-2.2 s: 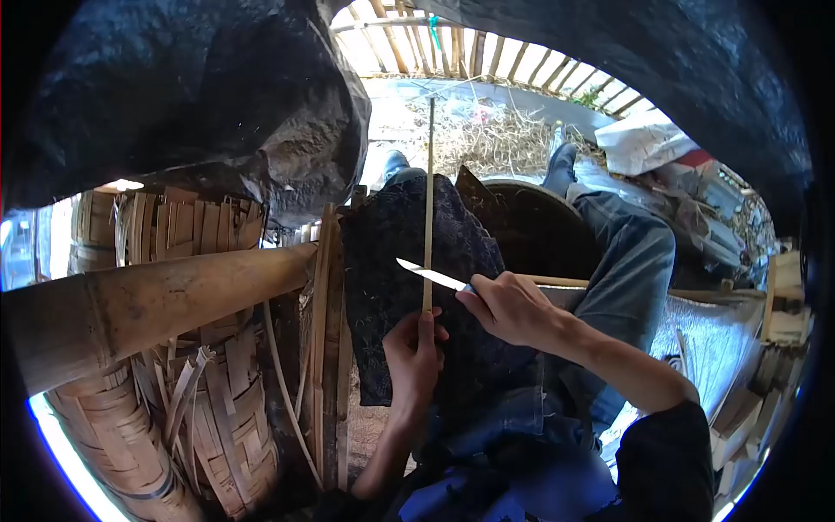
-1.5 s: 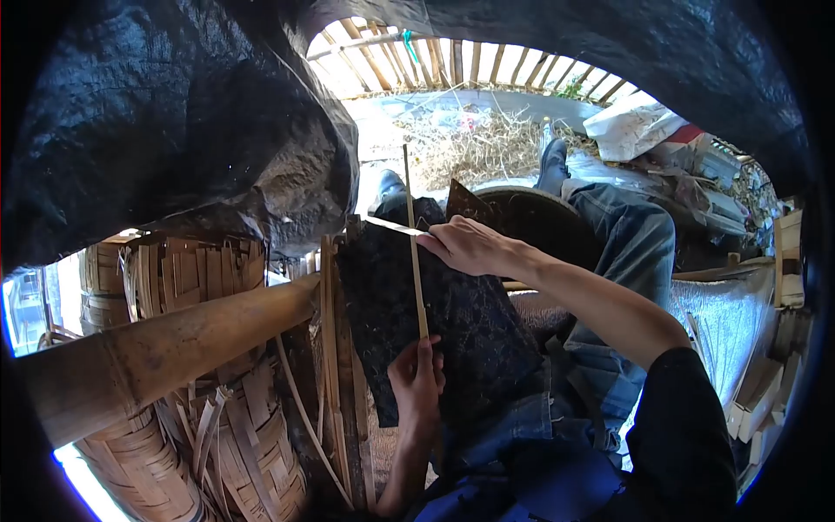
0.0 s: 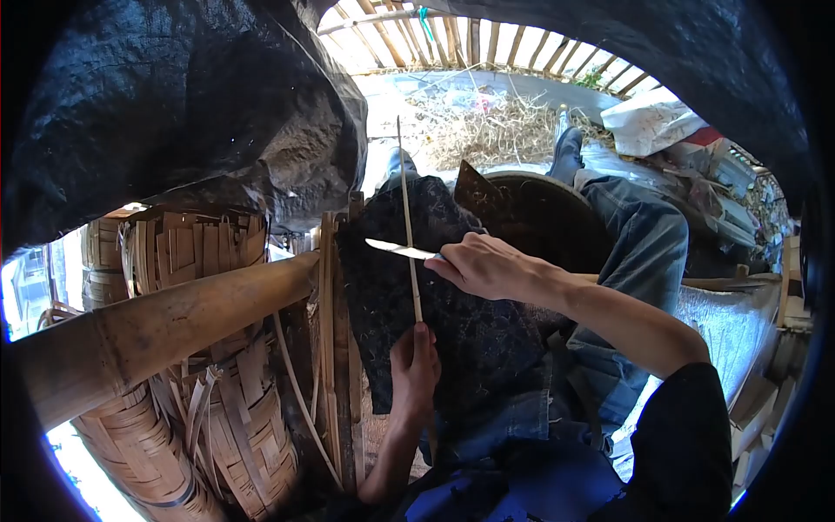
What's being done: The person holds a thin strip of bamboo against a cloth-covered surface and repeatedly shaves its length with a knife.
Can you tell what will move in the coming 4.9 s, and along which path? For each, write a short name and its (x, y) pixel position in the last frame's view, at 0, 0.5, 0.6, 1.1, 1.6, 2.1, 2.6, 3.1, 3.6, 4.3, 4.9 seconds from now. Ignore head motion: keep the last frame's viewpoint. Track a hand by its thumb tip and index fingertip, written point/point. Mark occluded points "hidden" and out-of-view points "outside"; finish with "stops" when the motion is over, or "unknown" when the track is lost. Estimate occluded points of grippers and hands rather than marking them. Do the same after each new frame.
thin bamboo strip: (414, 277) (412, 271) (405, 265) (413, 292) (413, 312) (412, 312) (401, 315) (416, 310) (415, 302) (421, 313) (435, 316)
knife with blue handle: (420, 254) (406, 125) (411, 90) (446, 248) (428, 296) (421, 228) (436, 139) (435, 321) (429, 318) (411, 310) (450, 262)
left hand: (418, 322)/(432, 343) (411, 321)/(427, 343) (402, 319)/(417, 343) (397, 331)/(425, 365) (405, 336)/(404, 368) (405, 349)/(396, 381) (392, 346)/(391, 380) (406, 330)/(424, 360) (406, 329)/(423, 360) (409, 330)/(422, 360) (426, 339)/(437, 371)
right hand: (434, 265)/(464, 270) (401, 127)/(425, 152) (405, 82)/(418, 113) (466, 264)/(488, 277) (437, 306)/(477, 314) (433, 234)/(467, 253) (430, 142)/(447, 157) (449, 335)/(486, 340) (442, 331)/(477, 333) (420, 321)/(455, 322) (464, 277)/(490, 286)

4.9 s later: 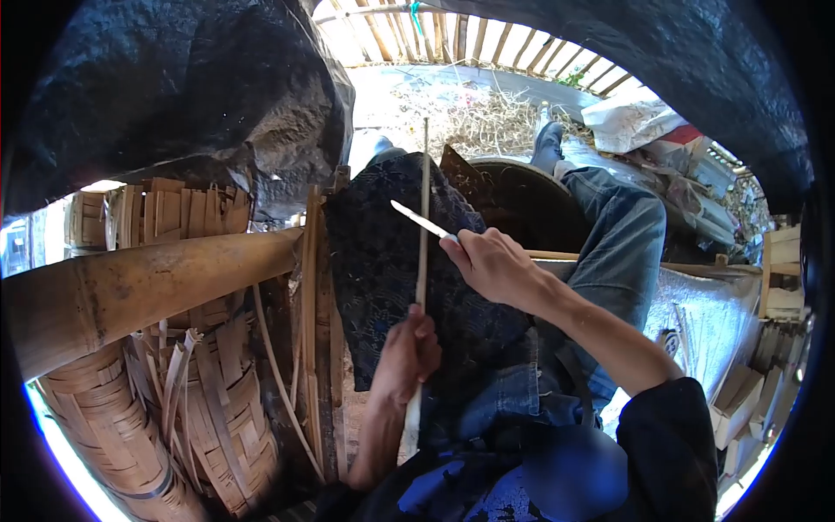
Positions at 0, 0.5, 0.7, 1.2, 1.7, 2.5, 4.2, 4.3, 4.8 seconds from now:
thin bamboo strip: (421, 281) (398, 266) (398, 263) (398, 264) (409, 283) (400, 291) (395, 301) (396, 286) (417, 274)
knife with blue handle: (436, 230) (424, 279) (418, 277) (422, 276) (415, 182) (407, 232) (440, 133) (410, 180) (430, 291)
left hand: (412, 305)/(424, 337) (389, 289)/(406, 321) (393, 290)/(409, 323) (390, 292)/(406, 325) (403, 311)/(415, 347) (389, 325)/(388, 359) (385, 336)/(395, 373) (388, 312)/(403, 349) (417, 313)/(426, 345)
right hand: (450, 243)/(475, 255) (439, 292)/(474, 299) (431, 288)/(467, 299) (437, 289)/(474, 299) (421, 188)/(455, 213) (419, 240)/(453, 258) (430, 131)/(443, 138) (430, 194)/(454, 212) (442, 302)/(479, 308)

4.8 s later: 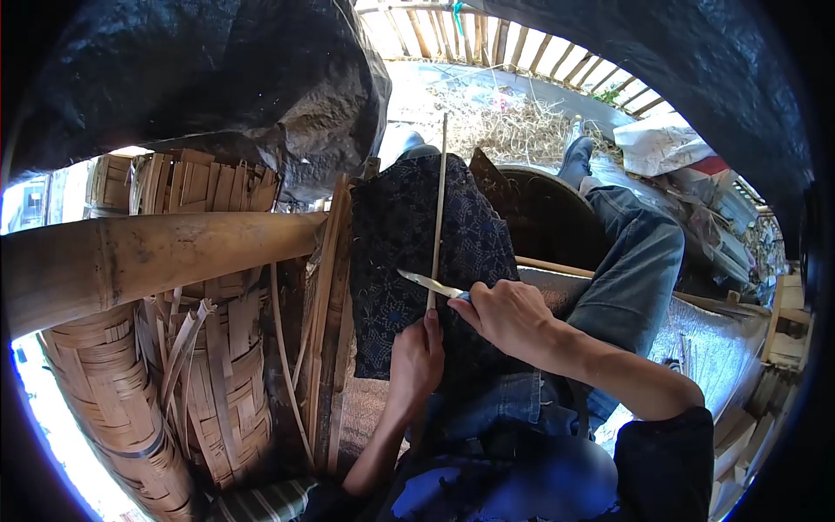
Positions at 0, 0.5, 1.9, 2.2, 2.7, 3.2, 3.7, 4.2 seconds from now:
thin bamboo strip: (434, 271) (436, 279) (427, 267) (418, 273) (434, 292) (425, 280) (426, 298) (429, 274)
knife with blue handle: (445, 290) (449, 256) (440, 240) (434, 241) (437, 205) (440, 215) (439, 191) (450, 185)
left hand: (430, 310)/(434, 342) (431, 311)/(438, 341) (423, 314)/(430, 349) (415, 318)/(421, 358) (427, 339)/(436, 378) (415, 333)/(430, 352) (419, 355)/(431, 372) (414, 320)/(425, 333)
right hand: (456, 302)/(490, 313) (460, 268)/(488, 285) (450, 251)/(482, 269) (444, 249)/(475, 266) (444, 217)/(472, 236) (454, 224)/(478, 237) (449, 206)/(480, 228) (464, 195)/(481, 222)

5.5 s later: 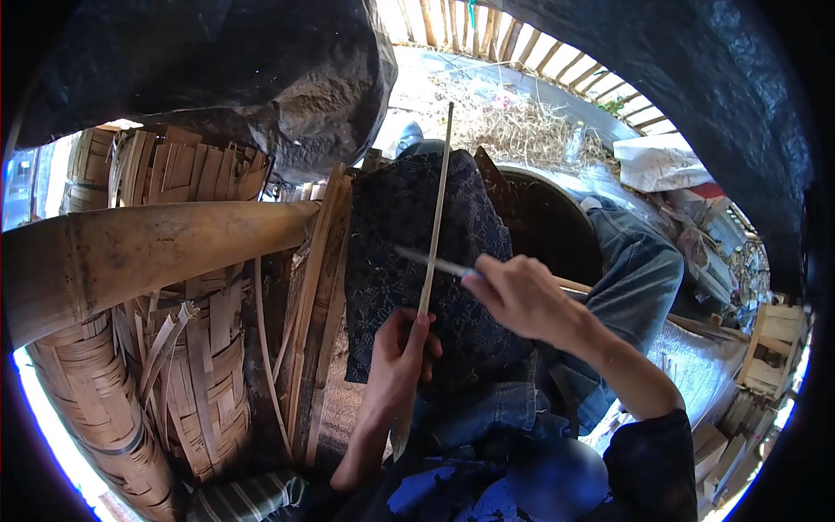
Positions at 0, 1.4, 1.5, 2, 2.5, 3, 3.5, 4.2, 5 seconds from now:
knife with blue handle: (450, 268) (442, 258) (435, 249) (446, 243) (440, 207) (445, 234) (438, 224) (441, 207) (433, 197)
right hand: (469, 277)/(491, 283) (454, 269)/(480, 278) (448, 262)/(475, 271) (460, 261)/(485, 273) (453, 221)/(475, 239) (458, 243)/(486, 264) (453, 234)/(479, 252) (451, 220)/(476, 241) (448, 206)/(472, 230)

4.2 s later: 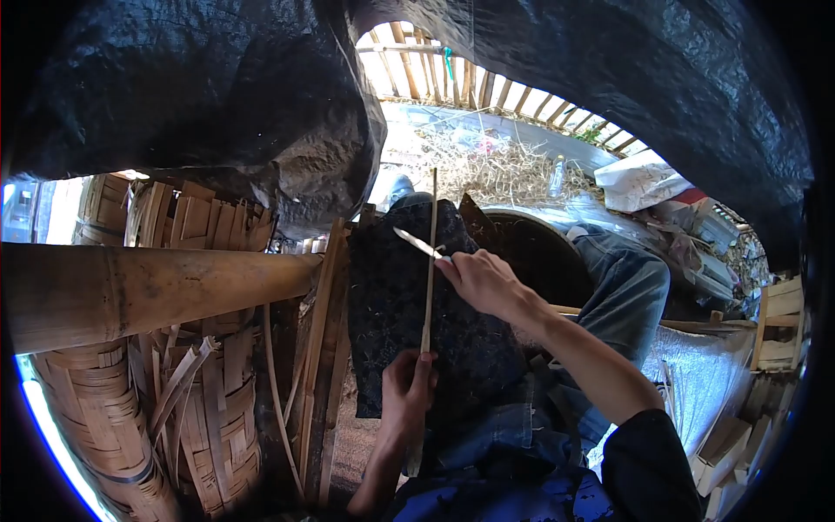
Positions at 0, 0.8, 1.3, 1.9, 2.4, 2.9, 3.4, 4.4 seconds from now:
thin bamboo strip: (428, 316) (426, 314) (430, 331) (425, 335) (421, 334) (422, 350) (428, 322) (417, 326)
knife with blue handle: (431, 251) (423, 243) (445, 225) (442, 257) (443, 225) (439, 221) (452, 260) hidden
left hand: (427, 353)/(435, 361) (426, 354)/(435, 358) (430, 376)/(439, 381) (421, 384)/(432, 389) (416, 388)/(430, 392) (418, 407)/(428, 409) (426, 385)/(422, 384) (411, 381)/(425, 387)
right hand: (441, 261)/(465, 278) (437, 249)/(460, 268) (451, 234)/(471, 256) (452, 266)/(478, 281) (456, 233)/(471, 253) (451, 230)/(474, 252) (465, 270)/(492, 284) (478, 196)/(486, 222)

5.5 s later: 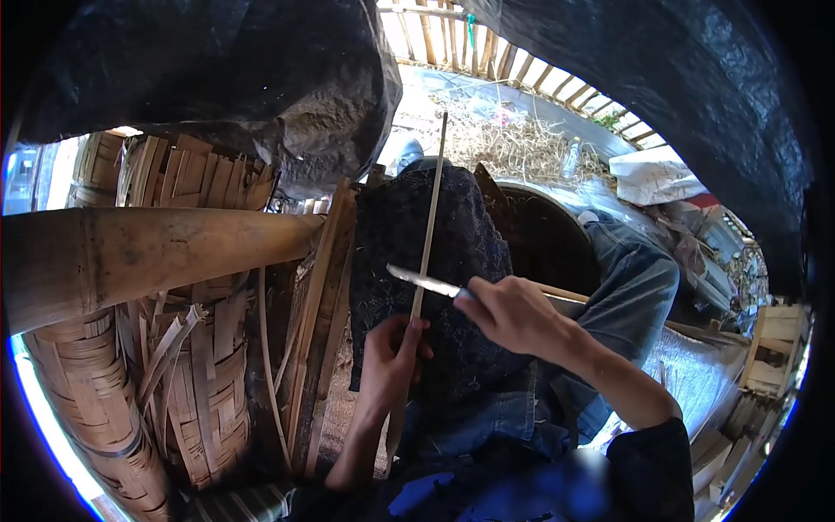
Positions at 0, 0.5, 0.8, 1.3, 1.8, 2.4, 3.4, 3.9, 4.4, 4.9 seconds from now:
thin bamboo strip: (420, 287) (435, 280) (441, 277) (427, 284) (419, 285) (407, 290) (421, 285) (437, 281) (433, 281) hidden
knife with blue handle: (441, 287) (445, 299) (453, 242) (437, 288) (432, 262) (427, 289) (439, 273) (443, 205) (446, 245) (437, 210)
left hand: (419, 322)/(426, 326) (433, 324)/(429, 326) (437, 328)/(433, 329) (426, 321)/(431, 326) (414, 316)/(425, 322) (401, 313)/(418, 318) (420, 313)/(432, 318) (432, 315)/(444, 321) (429, 317)/(442, 323) unknown
right hand: (458, 303)/(485, 305) (458, 314)/(487, 324) (463, 256)/(488, 270) (450, 303)/(482, 313) (451, 271)/(475, 283) (443, 304)/(475, 310) (451, 287)/(485, 300) (451, 215)/(478, 237) (460, 256)/(487, 273) (449, 220)/(479, 242)

